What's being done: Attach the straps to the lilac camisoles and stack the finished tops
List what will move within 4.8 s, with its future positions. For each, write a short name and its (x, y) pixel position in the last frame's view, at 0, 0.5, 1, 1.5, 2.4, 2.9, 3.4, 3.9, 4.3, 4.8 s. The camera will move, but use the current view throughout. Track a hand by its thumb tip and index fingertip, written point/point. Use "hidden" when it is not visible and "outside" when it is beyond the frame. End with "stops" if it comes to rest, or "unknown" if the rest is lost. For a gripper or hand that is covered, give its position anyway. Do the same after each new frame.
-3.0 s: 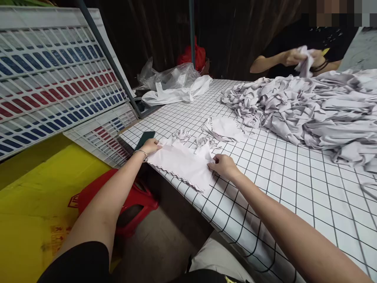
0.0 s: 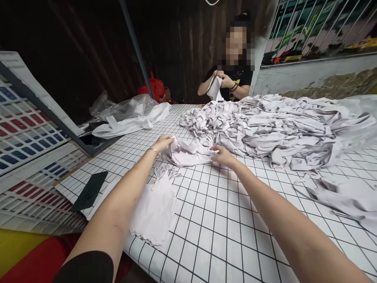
lilac camisole: (190, 153) (219, 152) (282, 201) (283, 260) (277, 150) (307, 280) outside outside outside outside
right hand: (210, 156)/(209, 150) (237, 135)/(238, 134) outside/(375, 209) (344, 272)/(323, 240) (298, 188)/(312, 181) outside outside (255, 206)/(252, 198) (265, 210)/(264, 204) (301, 260)/(315, 265)

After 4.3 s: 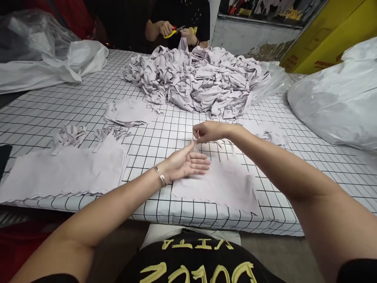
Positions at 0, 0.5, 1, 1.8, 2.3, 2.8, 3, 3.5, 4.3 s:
lilac camisole: (215, 182) (218, 191) (212, 174) (210, 173) (205, 169) (208, 170) (207, 171) (206, 170) (201, 171)
left hand: (195, 143)/(206, 160) (204, 149)/(210, 148) (199, 146)/(203, 145) (196, 141)/(201, 140) (191, 138)/(195, 142) (171, 174)/(165, 179) (176, 170)/(173, 173) (191, 160)/(188, 160) (193, 159)/(191, 161)
right hand: (200, 144)/(199, 140) (212, 164)/(219, 165) (207, 180)/(203, 181) (202, 168)/(200, 166) (220, 171)/(218, 180) (209, 101)/(208, 102) (196, 113)/(197, 113) (199, 130)/(201, 127) (194, 154)/(199, 150)

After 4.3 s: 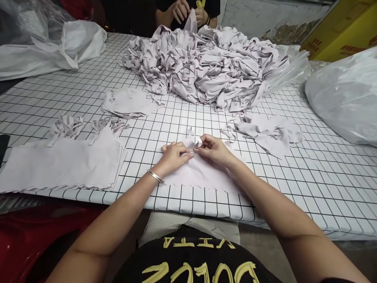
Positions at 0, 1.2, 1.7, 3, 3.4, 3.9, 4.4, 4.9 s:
lilac camisole: (201, 169) (205, 168) (207, 173) (197, 179) (204, 178) (198, 174) stops
left hand: (194, 155)/(192, 157) (170, 165)/(163, 168) (191, 178)/(189, 173) (227, 146)/(237, 149) (224, 141)/(220, 149) (213, 164)/(211, 162) (219, 163)/(215, 165) (217, 163)/(213, 167)
right hand: (195, 150)/(200, 146) (236, 171)/(248, 172) (227, 151)/(236, 157) (236, 177)/(232, 166) (233, 167)/(229, 168) (230, 149)/(228, 147) (223, 159)/(225, 162) (221, 160)/(225, 162)

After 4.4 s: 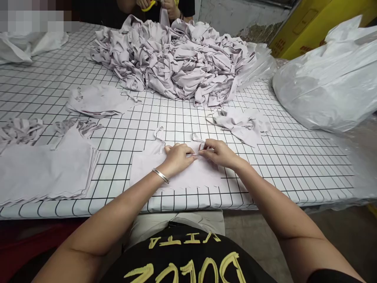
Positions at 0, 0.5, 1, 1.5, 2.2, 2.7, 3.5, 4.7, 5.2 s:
lilac camisole: (178, 171) (178, 171) (177, 171) (179, 166) (180, 185) (62, 101) (15, 179) outside outside
lilac camisole: (98, 100) (98, 100) (98, 100) (98, 100) (98, 100) (98, 100) (98, 100) (108, 93) (148, 109)
left hand: (198, 156)/(195, 158) (197, 156)/(193, 160) (196, 157)/(193, 158) (147, 170)/(137, 168) (142, 184)/(140, 171) outside outside (97, 73)/(94, 73) (155, 77)/(149, 62)
right hand: (201, 152)/(204, 154) (200, 153)/(203, 155) (194, 149)/(198, 145) (213, 152)/(221, 154) (219, 179)/(231, 183) (123, 69)/(125, 65) (61, 182)/(73, 176) (154, 121)/(152, 116) (157, 77)/(159, 76)

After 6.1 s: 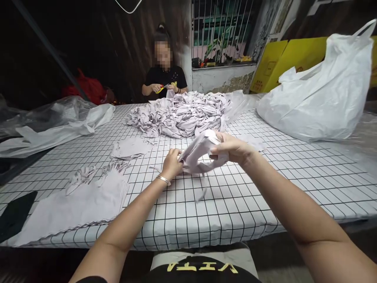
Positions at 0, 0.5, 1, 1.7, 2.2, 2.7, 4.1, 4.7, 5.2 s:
lilac camisole: (200, 153) (194, 163) (203, 146) (189, 126) (183, 134) (199, 167) (184, 175) (181, 172) (175, 174)
right hand: (210, 146)/(206, 141) (225, 141)/(217, 149) (243, 116)/(238, 124) (224, 127)/(225, 124) (213, 120)/(212, 122) unknown

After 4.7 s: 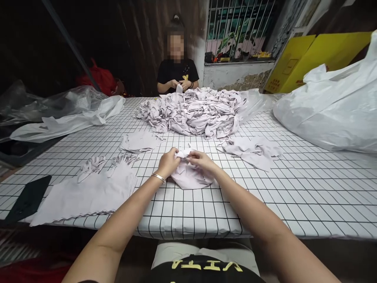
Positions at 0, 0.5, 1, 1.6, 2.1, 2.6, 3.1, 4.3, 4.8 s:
lilac camisole: (191, 171) (188, 173) (187, 163) (173, 166) (182, 141) (203, 194) (205, 198) (192, 202) (205, 127)
left hand: (178, 158)/(179, 155) (176, 154)/(179, 154) (168, 154)/(171, 152) (167, 140)/(171, 139) (154, 123)/(157, 121) (172, 185)/(171, 183) (198, 195)/(194, 192) (154, 206)/(154, 209) unknown

